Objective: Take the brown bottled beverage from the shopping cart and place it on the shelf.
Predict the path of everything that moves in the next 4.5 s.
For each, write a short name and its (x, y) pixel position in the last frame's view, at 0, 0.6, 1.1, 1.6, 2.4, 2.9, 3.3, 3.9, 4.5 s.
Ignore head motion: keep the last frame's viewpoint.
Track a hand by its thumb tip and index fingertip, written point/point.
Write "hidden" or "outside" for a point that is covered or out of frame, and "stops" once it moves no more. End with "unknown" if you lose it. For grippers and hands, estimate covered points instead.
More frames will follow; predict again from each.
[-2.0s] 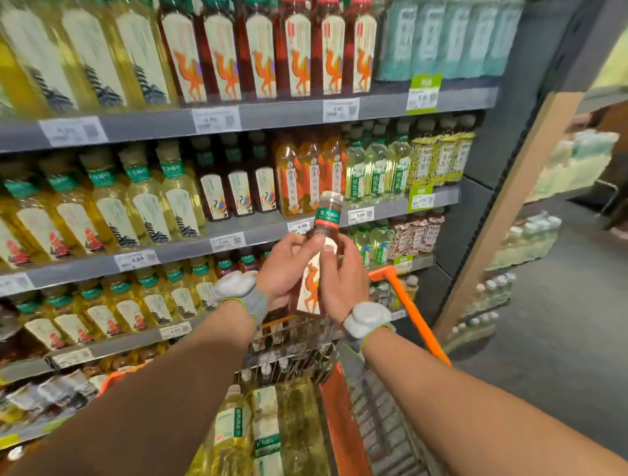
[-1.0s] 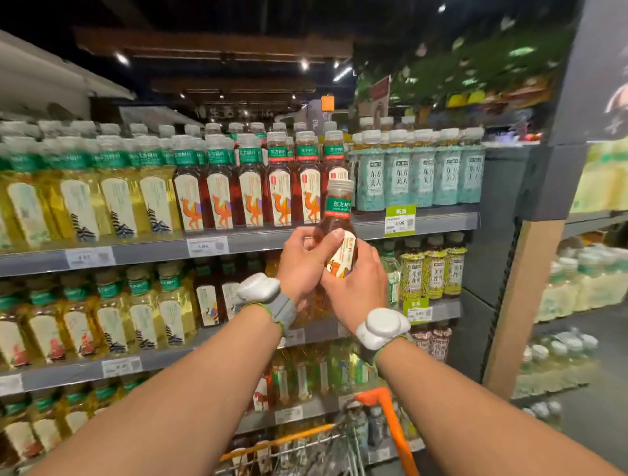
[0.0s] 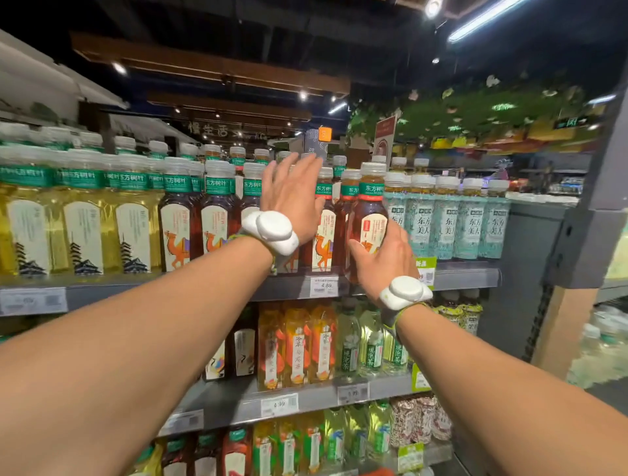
brown tea bottle with camel label: (368, 224) (361, 213) (354, 214) stops
left hand: (322, 193)/(318, 152) (329, 205)/(325, 159) (325, 207)/(324, 162) (325, 206)/(324, 162) (311, 217)/(312, 171) (219, 168)/(211, 154) (231, 171)/(216, 158) (219, 166)/(210, 155) (181, 154)/(174, 143)
right hand: (352, 238)/(382, 226) (346, 224)/(375, 214) (337, 225)/(367, 214) (338, 238)/(363, 226) (321, 215)/(339, 212) (255, 171)/(270, 162) (242, 174)/(255, 162) (250, 170)/(252, 164) (200, 158)/(215, 144)

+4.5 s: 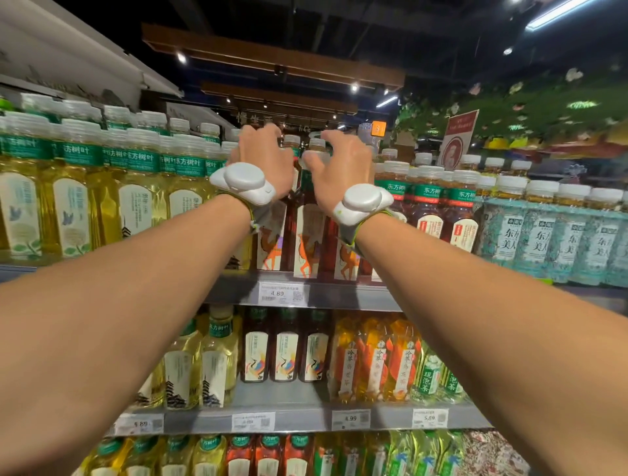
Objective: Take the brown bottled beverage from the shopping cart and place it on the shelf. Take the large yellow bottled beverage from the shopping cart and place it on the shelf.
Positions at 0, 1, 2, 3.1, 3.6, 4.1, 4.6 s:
left hand: (285, 144)/(276, 132) (290, 159)/(278, 145) (287, 179)/(261, 183) (407, 431)/(404, 420) outside outside outside
right hand: (307, 149)/(321, 135) (303, 166)/(316, 146) (301, 190)/(324, 182) (442, 449)/(434, 425) outside outside outside

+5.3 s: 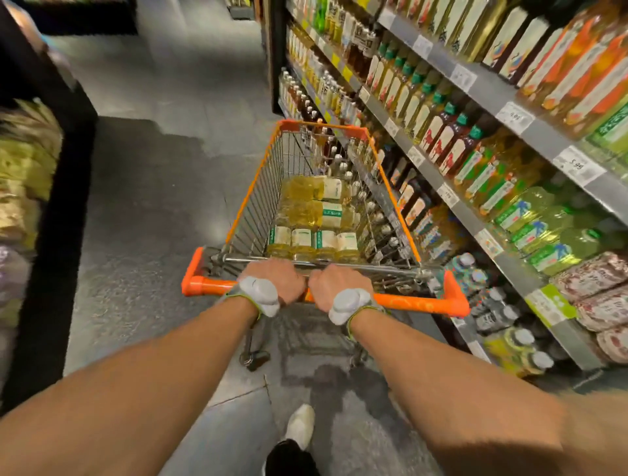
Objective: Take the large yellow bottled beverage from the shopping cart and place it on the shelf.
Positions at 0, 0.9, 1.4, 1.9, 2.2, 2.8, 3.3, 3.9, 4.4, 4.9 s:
orange-trimmed wire shopping cart: (319, 216) (285, 235) (298, 215) (296, 188) (278, 176) (265, 174) (279, 195) (277, 218) (270, 210) (269, 210)
left hand: (296, 273)/(280, 284) (265, 325)/(249, 339) (354, 262)/(343, 273) (319, 222)/(312, 230) (282, 218)/(281, 203) (258, 228)/(262, 225) (307, 244)/(302, 255) (311, 249)/(294, 254) (320, 235)/(313, 240) (316, 233)/(315, 239)
right hand: (317, 274)/(319, 289) (277, 314)/(300, 337) (355, 251)/(373, 266) (322, 214)/(326, 213) (284, 210)/(284, 217) (269, 207)/(270, 217) (320, 257)/(318, 253) (313, 265)/(327, 268) (328, 243)/(344, 244) (349, 236)/(361, 235)

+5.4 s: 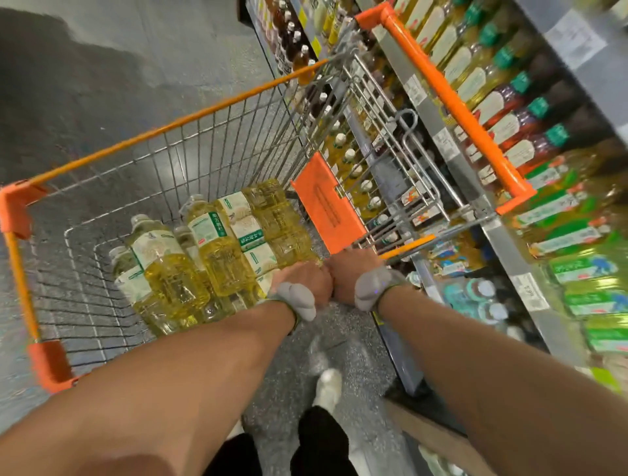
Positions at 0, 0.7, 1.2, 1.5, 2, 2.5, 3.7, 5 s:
orange-trimmed wire shopping cart: (245, 216) (250, 203) (345, 300) stops
large yellow tea bottle: (218, 247) (218, 247) (218, 247) (218, 247) (216, 247) (221, 252) (337, 159) (468, 324)
left hand: (318, 278)/(314, 287) (315, 251)/(309, 257) (234, 238)/(232, 252) (194, 231)/(184, 238) (218, 227)/(201, 238) (232, 233)/(192, 242) (386, 162)/(326, 124) (514, 371)/(488, 321)
right hand: (331, 286)/(337, 281) (331, 268)/(335, 270) (263, 248)/(278, 245) (213, 226)/(239, 222) (220, 242)/(233, 241) (219, 250)/(230, 243) (344, 188)/(365, 160) (470, 347)/(489, 345)

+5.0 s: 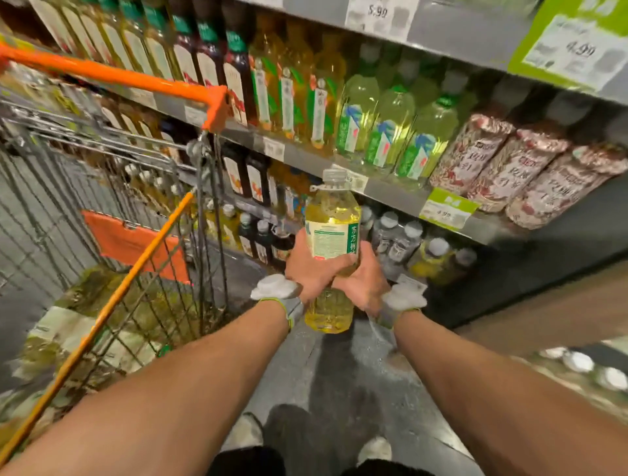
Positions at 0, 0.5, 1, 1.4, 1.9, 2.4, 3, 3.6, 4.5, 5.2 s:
large yellow tea bottle: (332, 250) (331, 288) (333, 295) (332, 296) (328, 291) (336, 284) (341, 275) (339, 269) (337, 260) (335, 267)
left hand: (359, 261)/(323, 236) (348, 297)/(325, 273) (343, 305)/(327, 281) (341, 303)/(327, 282) (338, 295)/(322, 275) (348, 289)/(332, 269) (343, 279)/(332, 259) (334, 280)/(333, 262) (333, 273)/(334, 260) (329, 272)/(336, 273)
right hand: (327, 270)/(346, 255) (325, 308)/(341, 287) (329, 308)/(341, 288) (328, 308)/(338, 289) (327, 301)/(335, 279) (334, 287)/(346, 270) (340, 281)/(347, 269) (340, 274)/(344, 266) (339, 269)/(346, 258) (339, 274)/(340, 269)

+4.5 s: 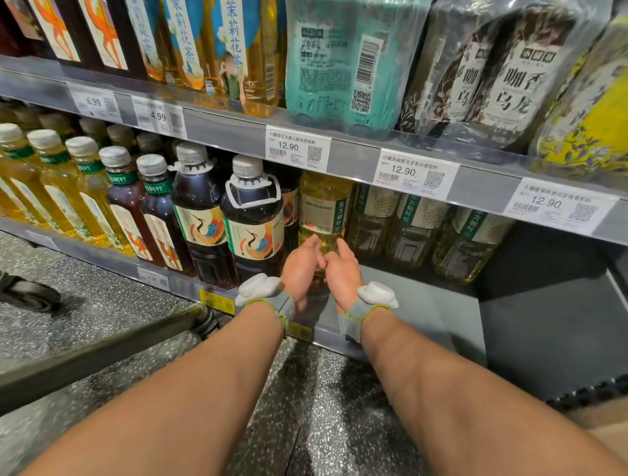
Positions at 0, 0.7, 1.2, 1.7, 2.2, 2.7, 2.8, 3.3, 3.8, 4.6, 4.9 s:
left hand: (317, 262)/(316, 240) (308, 253)/(324, 250) (282, 187)/(316, 198) unknown
right hand: (329, 256)/(339, 237) (329, 261)/(331, 252) (330, 250)/(325, 238) unknown

